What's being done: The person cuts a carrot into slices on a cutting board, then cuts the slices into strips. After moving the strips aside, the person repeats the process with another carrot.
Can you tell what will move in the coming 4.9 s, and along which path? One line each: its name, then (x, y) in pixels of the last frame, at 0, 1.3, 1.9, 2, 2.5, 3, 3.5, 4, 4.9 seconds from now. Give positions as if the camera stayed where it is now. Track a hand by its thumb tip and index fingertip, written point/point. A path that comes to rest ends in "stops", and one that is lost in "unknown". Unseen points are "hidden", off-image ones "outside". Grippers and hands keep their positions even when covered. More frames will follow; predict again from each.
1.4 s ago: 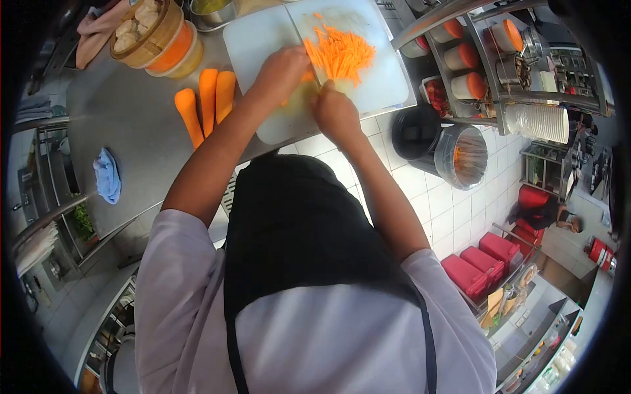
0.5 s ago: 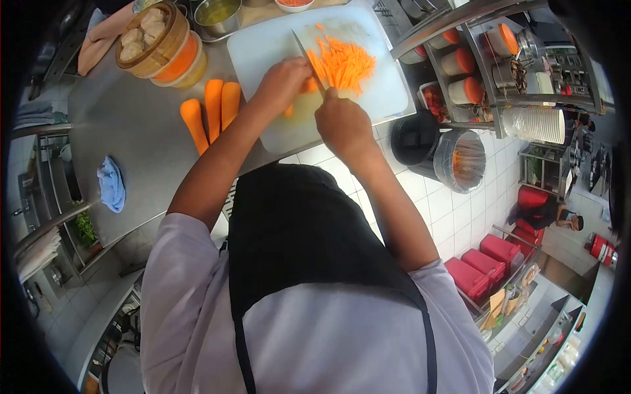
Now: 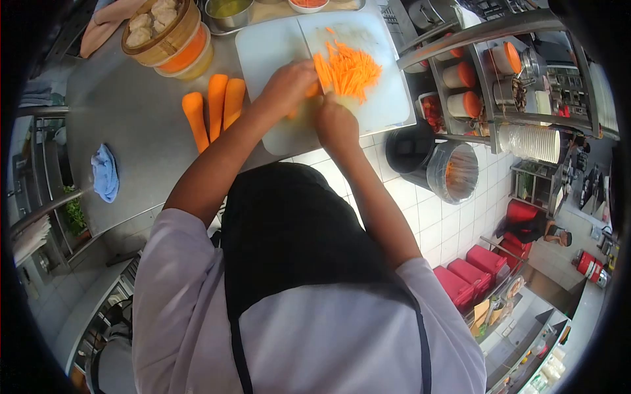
chef's knife: (317, 77) (318, 75) (312, 72) (314, 74) (309, 77) (307, 70) (311, 80) (305, 73) (304, 72)
left hand: (310, 83)/(310, 84) (302, 83)/(302, 85) (301, 86)/(303, 86) (300, 84)/(302, 85) (301, 86)/(302, 87) (297, 89)/(300, 88) stops
right hand: (325, 109)/(331, 106) (321, 107)/(328, 106) (316, 100)/(322, 101) (319, 103)/(326, 104) (314, 109)/(321, 108) (309, 100)/(317, 100) (313, 109)/(323, 110) (306, 103)/(316, 106) (309, 106)/(317, 107)

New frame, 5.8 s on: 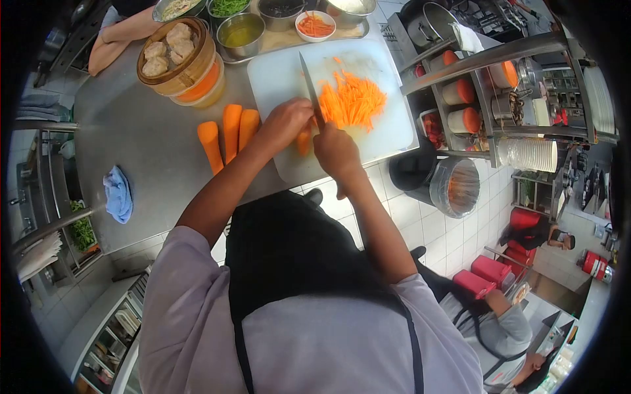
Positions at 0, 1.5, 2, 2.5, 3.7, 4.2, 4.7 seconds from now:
chef's knife: (317, 105) hidden hidden hidden (375, 190) (374, 201) (372, 209)
pile of carrot strips: (353, 100) hidden hidden hidden (382, 129) (378, 128) (377, 129)
left hand: (306, 123)/(309, 119) (384, 193)/(391, 186) (379, 218)/(388, 215) (378, 213)/(391, 209) (341, 137)/(366, 127) (338, 120)/(360, 114) (338, 111)/(358, 106)
right hand: (317, 134)/(325, 133) (360, 163)/(368, 159) (361, 157)/(369, 156) (357, 166)/(365, 164) (365, 214)/(373, 210) (367, 235)/(377, 230) (360, 246)/(372, 242)

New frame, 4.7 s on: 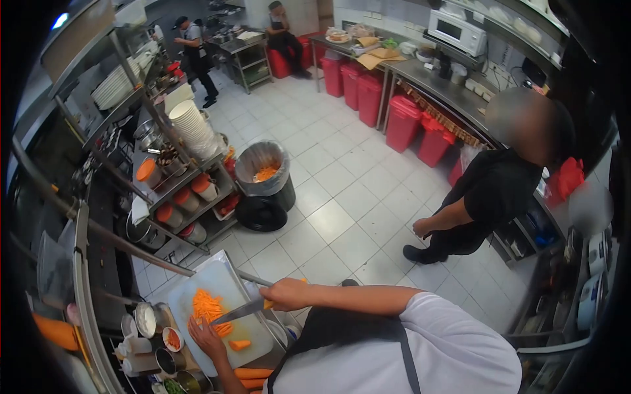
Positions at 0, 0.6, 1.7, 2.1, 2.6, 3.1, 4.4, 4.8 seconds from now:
chef's knife: (244, 310) (237, 303) (227, 315) (206, 318) (210, 320) (217, 323) (222, 323) (223, 327)
short carrot piece: (240, 345) (240, 345) (240, 345) (240, 345) (240, 345) (231, 338) stops
left hand: (210, 329)/(202, 319) (216, 338)/(205, 332) (229, 332)/(212, 335) (213, 327)/(199, 330) (222, 349)/(215, 352) (236, 335)/(222, 337) stops
right hand: (277, 305)/(271, 297) (266, 308)/(268, 304) (243, 301)/(242, 296) (219, 304)/(220, 298) (229, 310)/(231, 304) (245, 320)/(244, 313) (248, 314)/(245, 308) (250, 313)/(246, 311)

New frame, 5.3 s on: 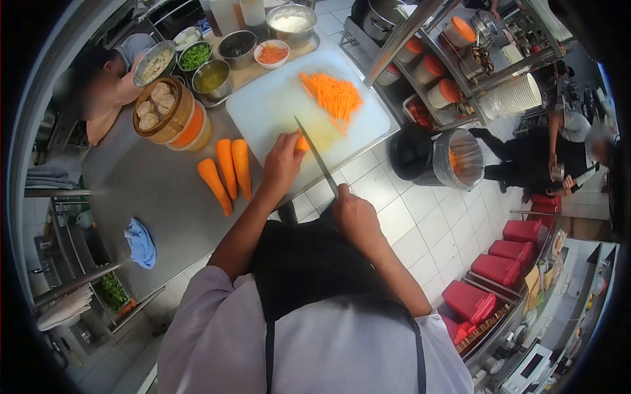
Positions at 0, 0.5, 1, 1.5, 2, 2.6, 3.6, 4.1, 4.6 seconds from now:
chef's knife: (319, 160) (319, 161) (313, 151) (304, 139) (311, 147) (313, 137) (311, 146) (312, 143) (318, 157)
right hand: (343, 205)/(345, 200) (342, 206)/(344, 202) (333, 195)/(335, 191) (325, 183)/(328, 177) (331, 193)/(334, 188) (332, 180)/(335, 175) (330, 189)/(333, 183) (332, 186)/(336, 179) (338, 202)/(343, 199)

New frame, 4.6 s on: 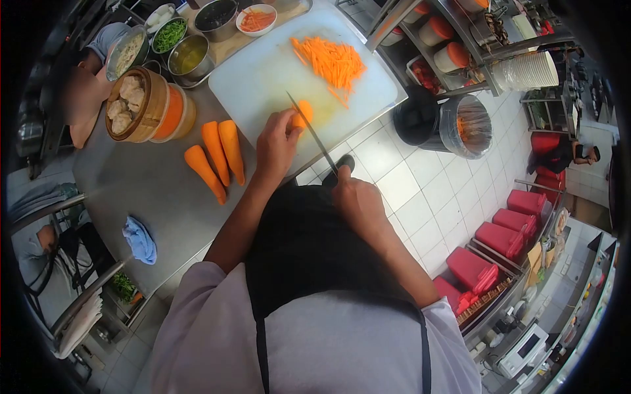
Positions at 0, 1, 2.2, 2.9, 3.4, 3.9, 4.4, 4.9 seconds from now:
chef's knife: (315, 136) (298, 112) (313, 136) (294, 113) (304, 109) (352, 144) (312, 145) (308, 149)
short carrot piece: (297, 120) (296, 119) (298, 121) (293, 122) (296, 121) (283, 116) (282, 124) (286, 125)
left hand: (299, 129)/(294, 111) (300, 129)/(295, 112) (301, 131)/(294, 116) (296, 130)/(291, 115) (299, 133)/(292, 117) (282, 125)/(275, 113) (274, 117)/(271, 113) (279, 120)/(274, 116)
right hand: (340, 187)/(347, 184) (320, 156)/(322, 153) (339, 184)/(343, 180) (320, 158)/(323, 153) (328, 156)/(335, 152) (361, 189)/(368, 185) (341, 190)/(345, 187) (340, 193)/(342, 190)

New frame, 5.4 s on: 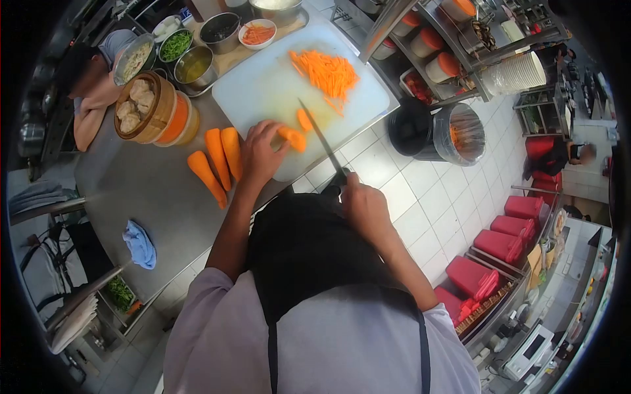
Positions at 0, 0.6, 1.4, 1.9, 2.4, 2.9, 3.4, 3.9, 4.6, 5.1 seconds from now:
chef's knife: (324, 142) (319, 151) (307, 154) (304, 150) (304, 147) (322, 130) (375, 160) (402, 187) (341, 145) (309, 145)
carrot end slice: hidden hidden hidden (294, 125) (294, 125) (294, 125) (296, 124) (556, 158) hidden hidden
left hand: (286, 140)/(282, 125) (286, 147)/(278, 135) (291, 144)/(284, 129) (291, 143)/(281, 129) (294, 143)/(286, 130) (297, 138)/(287, 120) (301, 128)/(295, 119) (539, 156)/(561, 140) (282, 140)/(275, 126) (301, 142)/(296, 132)
right hand: (347, 191)/(353, 187) (345, 195)/(351, 192) (336, 195)/(338, 193) (333, 192)/(335, 189) (332, 189)/(333, 184) (337, 177)/(343, 173) (372, 203)/(379, 202) (388, 221)/(394, 223) (358, 188)/(365, 186) (331, 184)/(334, 181)

